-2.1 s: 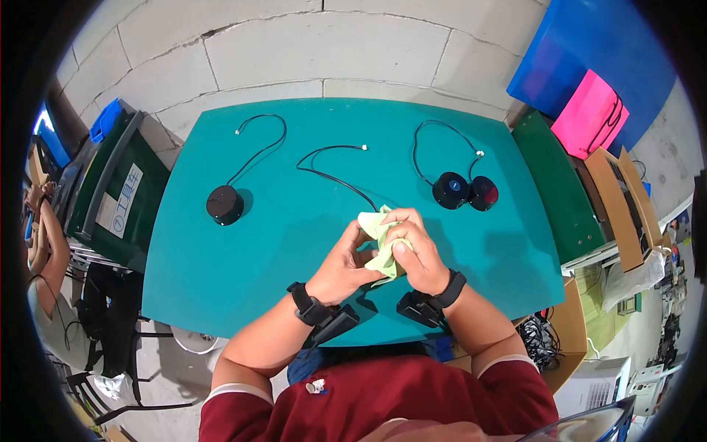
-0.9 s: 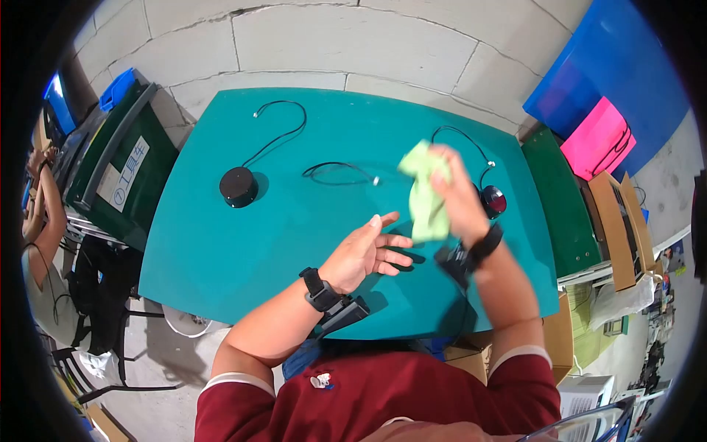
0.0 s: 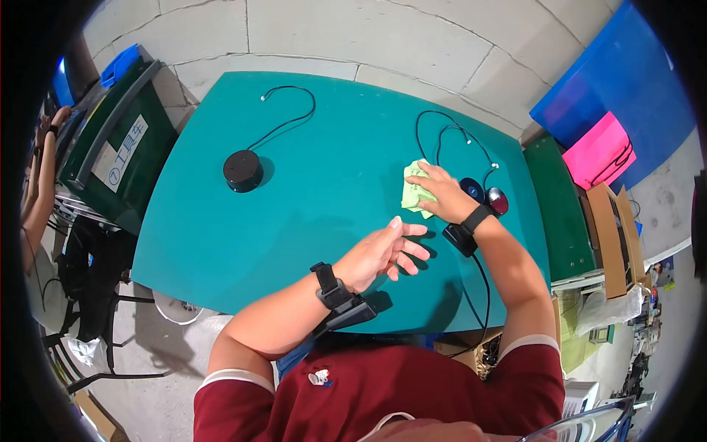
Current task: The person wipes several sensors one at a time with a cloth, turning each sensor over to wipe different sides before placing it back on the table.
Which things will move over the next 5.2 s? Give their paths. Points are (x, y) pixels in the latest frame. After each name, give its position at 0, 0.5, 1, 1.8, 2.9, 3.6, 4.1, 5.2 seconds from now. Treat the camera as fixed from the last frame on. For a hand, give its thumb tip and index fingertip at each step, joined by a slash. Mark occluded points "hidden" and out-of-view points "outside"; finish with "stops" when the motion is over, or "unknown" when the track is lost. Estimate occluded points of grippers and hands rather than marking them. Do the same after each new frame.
light green cleaning cloth: (418, 188) (421, 189) (481, 158) (236, 186) (418, 228) (422, 228) (418, 227) (431, 220)
round black sensor with long cable: (243, 171) (243, 171) (243, 171) hidden (400, 234) (395, 230) (391, 228) (431, 223)
left hand: (395, 214)/(422, 232) (397, 217)/(422, 235) (404, 222)/(426, 237) (290, 233)/(411, 218) (408, 225)/(416, 218) (406, 227)/(410, 215) (409, 236)/(401, 213) (406, 230)/(404, 211)
right hand: (422, 207)/(410, 179) (433, 198)/(436, 187) (496, 148)/(482, 143) (231, 168)/(226, 155) (418, 244)/(422, 223) (413, 266)/(431, 202) (416, 249)/(422, 209) (468, 219)/(449, 202)

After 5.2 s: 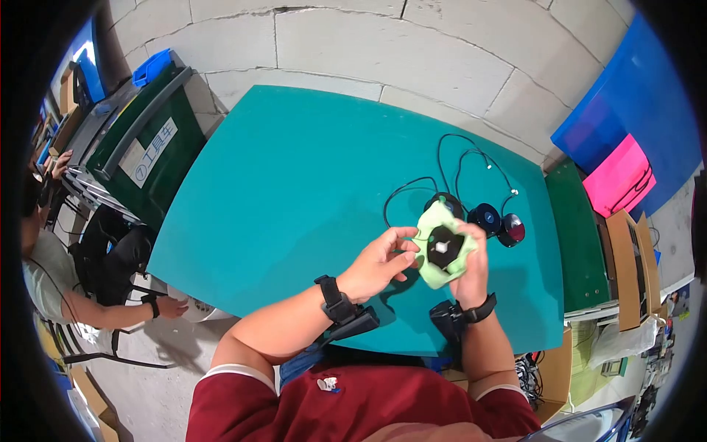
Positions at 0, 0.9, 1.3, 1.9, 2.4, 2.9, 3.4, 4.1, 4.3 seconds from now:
light green cleaning cloth: (441, 243) (435, 250) (433, 254) (433, 245) (433, 259) (432, 262) (432, 271) (420, 241) (422, 240)
round black sensor with long cable: (444, 246) (430, 259) (426, 258) (426, 266) (423, 271) (415, 263) (421, 262) (390, 204) (393, 207)
left hand: (415, 252)/(416, 233) (420, 258)/(425, 249) (421, 262)/(425, 248) (423, 295)/(425, 240) (416, 297)/(432, 243) (416, 268)/(422, 243) (422, 282)/(425, 244) (389, 219)/(374, 185) (390, 219)/(376, 186)

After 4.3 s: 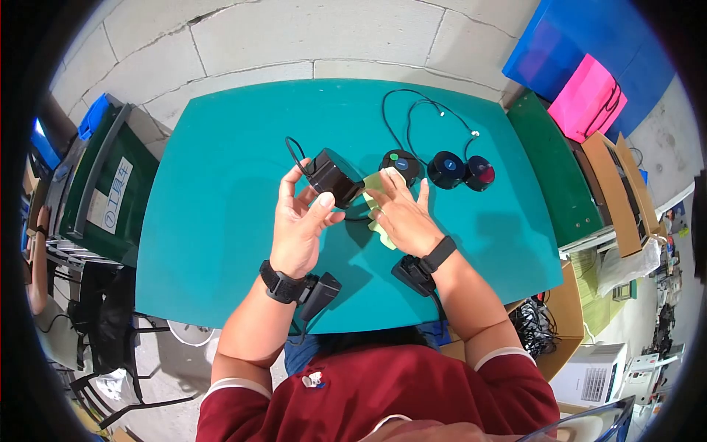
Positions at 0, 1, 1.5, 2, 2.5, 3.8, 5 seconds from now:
light green cleaning cloth: (380, 206) (429, 187) (424, 189) (419, 193) (450, 211) (452, 193) (467, 178)
round black sensor with long cable: (334, 179) (213, 113) (205, 131) (228, 182) (223, 186) stops
left hand: (327, 193)/(309, 163) (178, 120)/(221, 94) (190, 129)/(206, 120) (215, 177)/(214, 175) (221, 166)/(225, 145) (180, 179)/(189, 182) (247, 151)/(265, 132)
right hand: (381, 213)/(374, 194) (465, 171)/(435, 156) (462, 170)/(430, 157) (457, 169)/(425, 159) (464, 176)/(452, 170) (489, 166)/(468, 151) (470, 184)/(465, 153)

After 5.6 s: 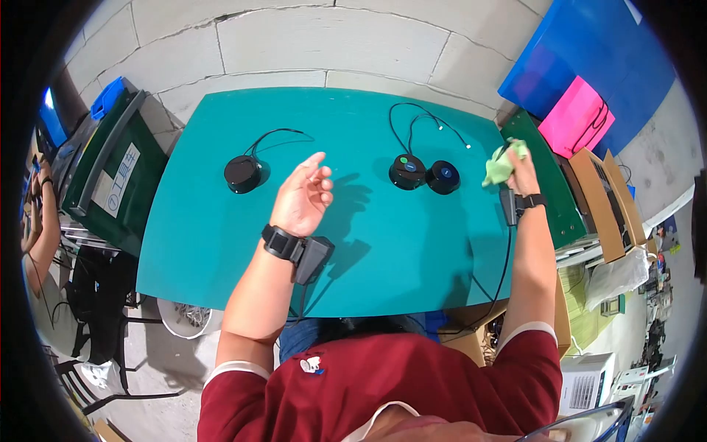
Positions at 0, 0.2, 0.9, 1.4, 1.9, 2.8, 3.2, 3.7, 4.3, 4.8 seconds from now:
light green cleaning cloth: (503, 164) (487, 146) (393, 208) (377, 199) (391, 205) (380, 200) (402, 194) (426, 183) (379, 194) (406, 193)
round black sensor with reddish sheen and short cable: hidden (488, 134) (380, 212) (383, 206) (385, 200) (393, 210) (397, 214) (375, 188) (373, 214) (208, 130)
left hand: (311, 161)/(322, 155) (348, 180)/(358, 172) (375, 212)/(384, 197) (383, 216)/(362, 172) (388, 240)/(375, 179) (370, 197)/(380, 185) (379, 207)/(391, 195) (334, 168)/(368, 167) (383, 211)/(380, 191) (216, 129)/(215, 124)
right hand: (507, 152)/(506, 142) (517, 140)/(501, 124) (378, 228)/(386, 192) (391, 213)/(386, 168) (397, 198)/(388, 189) (379, 209)/(383, 192) (417, 175)/(400, 181) (456, 165)/(430, 151) (387, 196)/(379, 184) (430, 171)/(413, 165)

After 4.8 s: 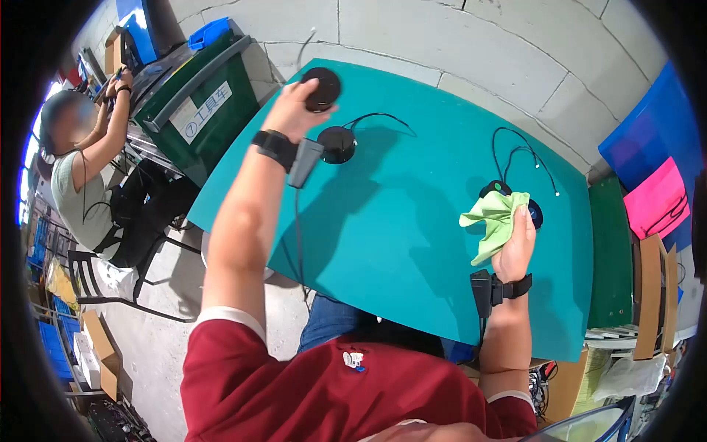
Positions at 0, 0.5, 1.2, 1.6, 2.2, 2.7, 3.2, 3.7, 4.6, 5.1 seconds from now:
light green cleaning cloth: (494, 221) (501, 221) (515, 219) (493, 207) (488, 227) (479, 234) (478, 222) (466, 217) (474, 234) (481, 236)
round black sensor with long cable: (337, 145) (337, 145) (376, 132) (474, 205) (478, 225) (468, 236) (468, 225) (466, 226) (464, 229) (467, 239)
round black sensor with reddish sheen and short cable: (319, 90) (296, 131) stops
left hand: (323, 92)/(323, 87) (291, 119)/(292, 126) (379, 156)/(371, 118) (470, 232)/(481, 162) (467, 216)/(468, 211) (464, 236)/(470, 218) (462, 220)/(470, 205) (451, 204)/(462, 190) (459, 255)/(473, 207) (458, 266)/(476, 206)
right hand: (523, 208)/(509, 195) (531, 210)/(517, 197) (542, 210)/(529, 194) (505, 228)/(503, 200) (489, 227)/(493, 216) (498, 228)/(486, 202) (488, 216)/(481, 193) (491, 241)/(496, 192) (479, 234)/(485, 212) (489, 224)/(486, 207)

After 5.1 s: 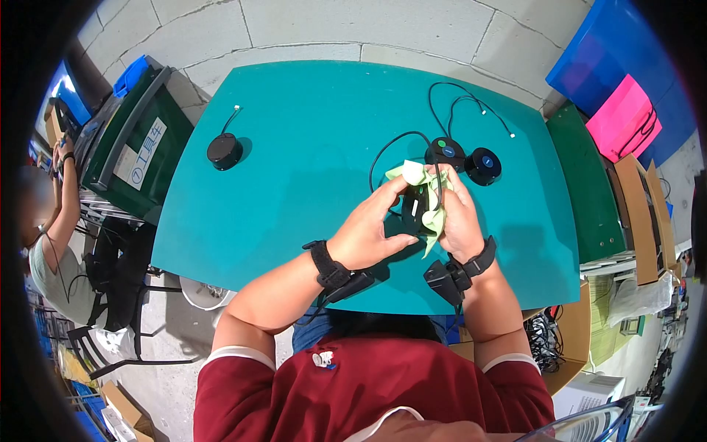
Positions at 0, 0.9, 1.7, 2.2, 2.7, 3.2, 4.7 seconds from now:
light green cleaning cloth: (430, 202) (399, 179) (412, 205) (424, 199) (446, 197) (418, 210) (435, 162)
round black sensor with long cable: (414, 209) (386, 176) (265, 145) (258, 150) stops
left hand: (412, 240)/(413, 173) (383, 178)/(384, 154) (258, 140)/(259, 137) (255, 148)/(233, 149) (252, 131)/(236, 120) (395, 197)/(397, 199) (387, 186)/(391, 178)
right hand: (435, 187)/(427, 170) (420, 189)/(411, 156) (452, 173)/(419, 167) (465, 169)/(430, 164) (482, 159)/(447, 158) (438, 170)/(426, 162) (461, 133)/(456, 124)

